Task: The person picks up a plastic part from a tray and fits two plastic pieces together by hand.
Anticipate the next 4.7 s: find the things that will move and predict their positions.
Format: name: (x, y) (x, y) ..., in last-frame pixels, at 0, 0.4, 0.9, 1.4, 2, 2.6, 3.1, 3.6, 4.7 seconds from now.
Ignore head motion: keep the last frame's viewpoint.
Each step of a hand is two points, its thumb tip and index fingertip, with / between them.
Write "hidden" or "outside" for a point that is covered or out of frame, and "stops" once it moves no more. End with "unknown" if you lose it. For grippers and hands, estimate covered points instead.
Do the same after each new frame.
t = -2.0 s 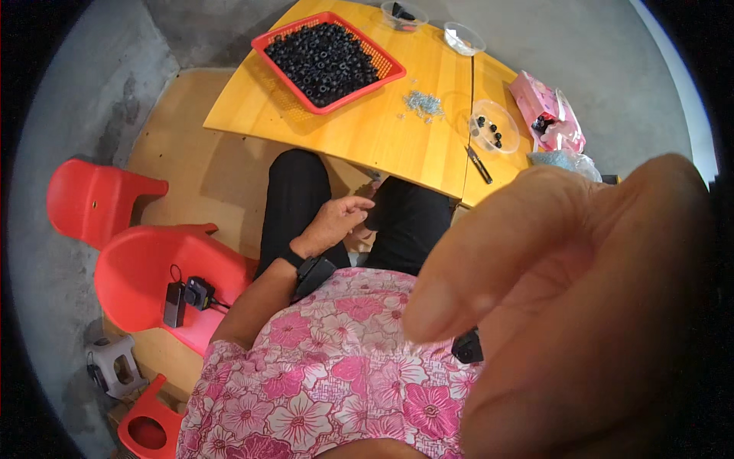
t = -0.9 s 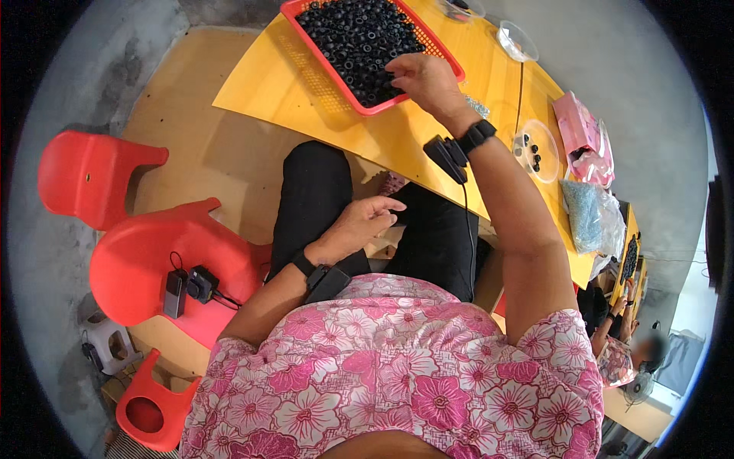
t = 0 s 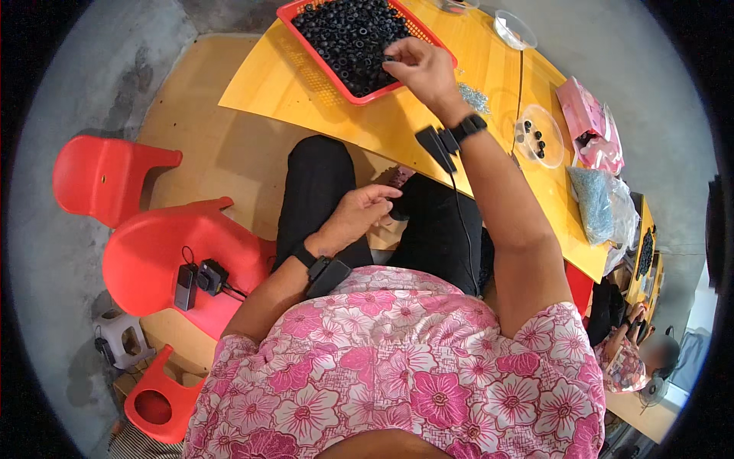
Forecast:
black plastic ring-shaped part: (389, 59) (426, 140) (409, 156) (397, 168) stops
left hand: (390, 205)/(401, 197) (393, 155)/(405, 150) (408, 168)/(413, 167) (392, 169)/(396, 169) stops
right hand: (387, 66)/(388, 56) (425, 149)/(430, 121) (424, 178)/(420, 167) (452, 122)/(449, 113) (452, 114)/(445, 107) (453, 112)/(444, 105) (448, 113)/(442, 107) (452, 121)/(451, 116) (453, 119)/(456, 114)

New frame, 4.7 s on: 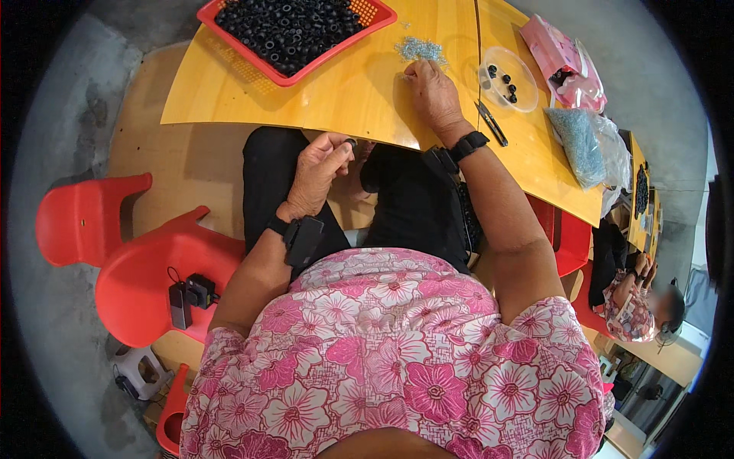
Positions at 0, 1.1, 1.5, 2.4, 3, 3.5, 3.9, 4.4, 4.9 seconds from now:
black plastic ring-shaped part: (351, 142) (360, 148) (357, 142) hidden (339, 136) (339, 135) (339, 135) (332, 148) (366, 189)
black plastic cap piece: hidden hidden hidden hidden hidden hidden hidden (343, 86) (407, 169)
tiny silver metal piece: (405, 76) (357, 159) hidden hidden (317, 128) (319, 128) (321, 129) (323, 151) (374, 216)
left hand: (347, 147)/(352, 143) (358, 156)/(363, 146) (355, 148)/(359, 145) (332, 143)/(341, 131) (334, 142)/(339, 133) unknown
right hand: (409, 79)/(411, 73) (381, 149)/(371, 137) (369, 151)/(366, 138) (336, 136)/(330, 130) (353, 31)/(348, 28) (323, 39)/(327, 31) (320, 35)/(324, 30) (348, 86)/(345, 84) (423, 171)/(406, 163)

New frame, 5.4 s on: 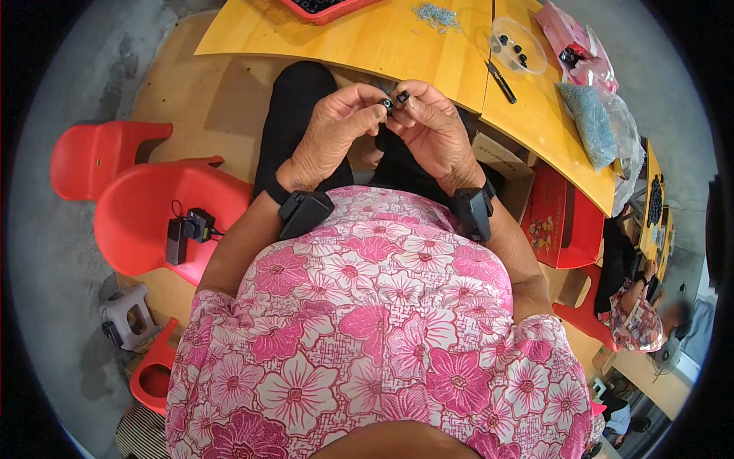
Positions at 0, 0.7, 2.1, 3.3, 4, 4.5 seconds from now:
black plastic cap piece: (403, 96) (396, 97) (391, 106) (390, 107) stops
right hand: (415, 100)/(402, 88) (408, 102)/(395, 89) (399, 107)/(387, 102) (397, 107)/(387, 100) (400, 101)/(382, 116) (397, 102)/(386, 121)

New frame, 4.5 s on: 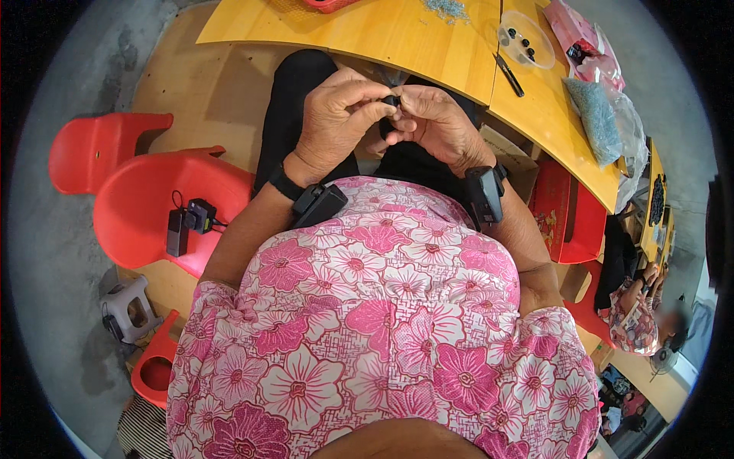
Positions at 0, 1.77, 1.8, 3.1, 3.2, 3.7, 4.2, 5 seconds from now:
black plastic cap piece: (396, 101) (393, 95) stops
right hand: (407, 92)/(394, 111) (404, 92)/(394, 88) (403, 92)/(394, 88) (397, 94)/(387, 84) (395, 94)/(387, 83) (398, 95)/(391, 84) stops

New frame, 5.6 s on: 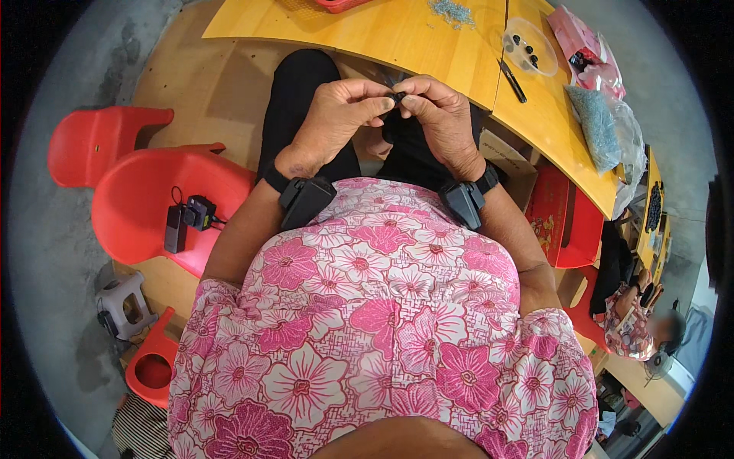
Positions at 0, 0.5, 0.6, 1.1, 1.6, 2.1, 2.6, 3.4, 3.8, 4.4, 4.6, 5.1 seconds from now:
right hand: (406, 100)/(397, 90) (405, 98)/(394, 89) (405, 98)/(394, 89) (408, 90)/(390, 90) (403, 91)/(388, 108) (396, 90)/(381, 102) (391, 106)/(384, 94) (402, 89)/(387, 107) (407, 90)/(389, 108) (398, 91)/(389, 87) stops

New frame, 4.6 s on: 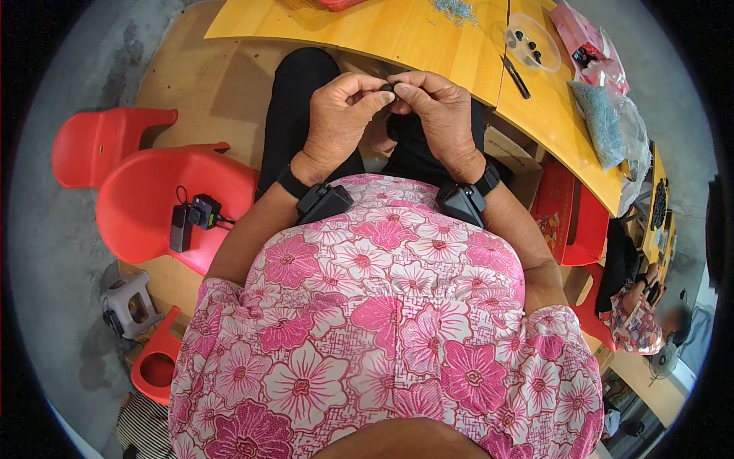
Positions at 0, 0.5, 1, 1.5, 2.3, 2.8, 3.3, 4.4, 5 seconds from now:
right hand: (400, 88)/(393, 84) (404, 86)/(396, 82) (404, 89)/(395, 83) (405, 89)/(396, 81) (404, 88)/(392, 82) (407, 83)/(391, 87) (409, 81)/(387, 95) (401, 90)/(381, 98) (392, 96)/(375, 100)

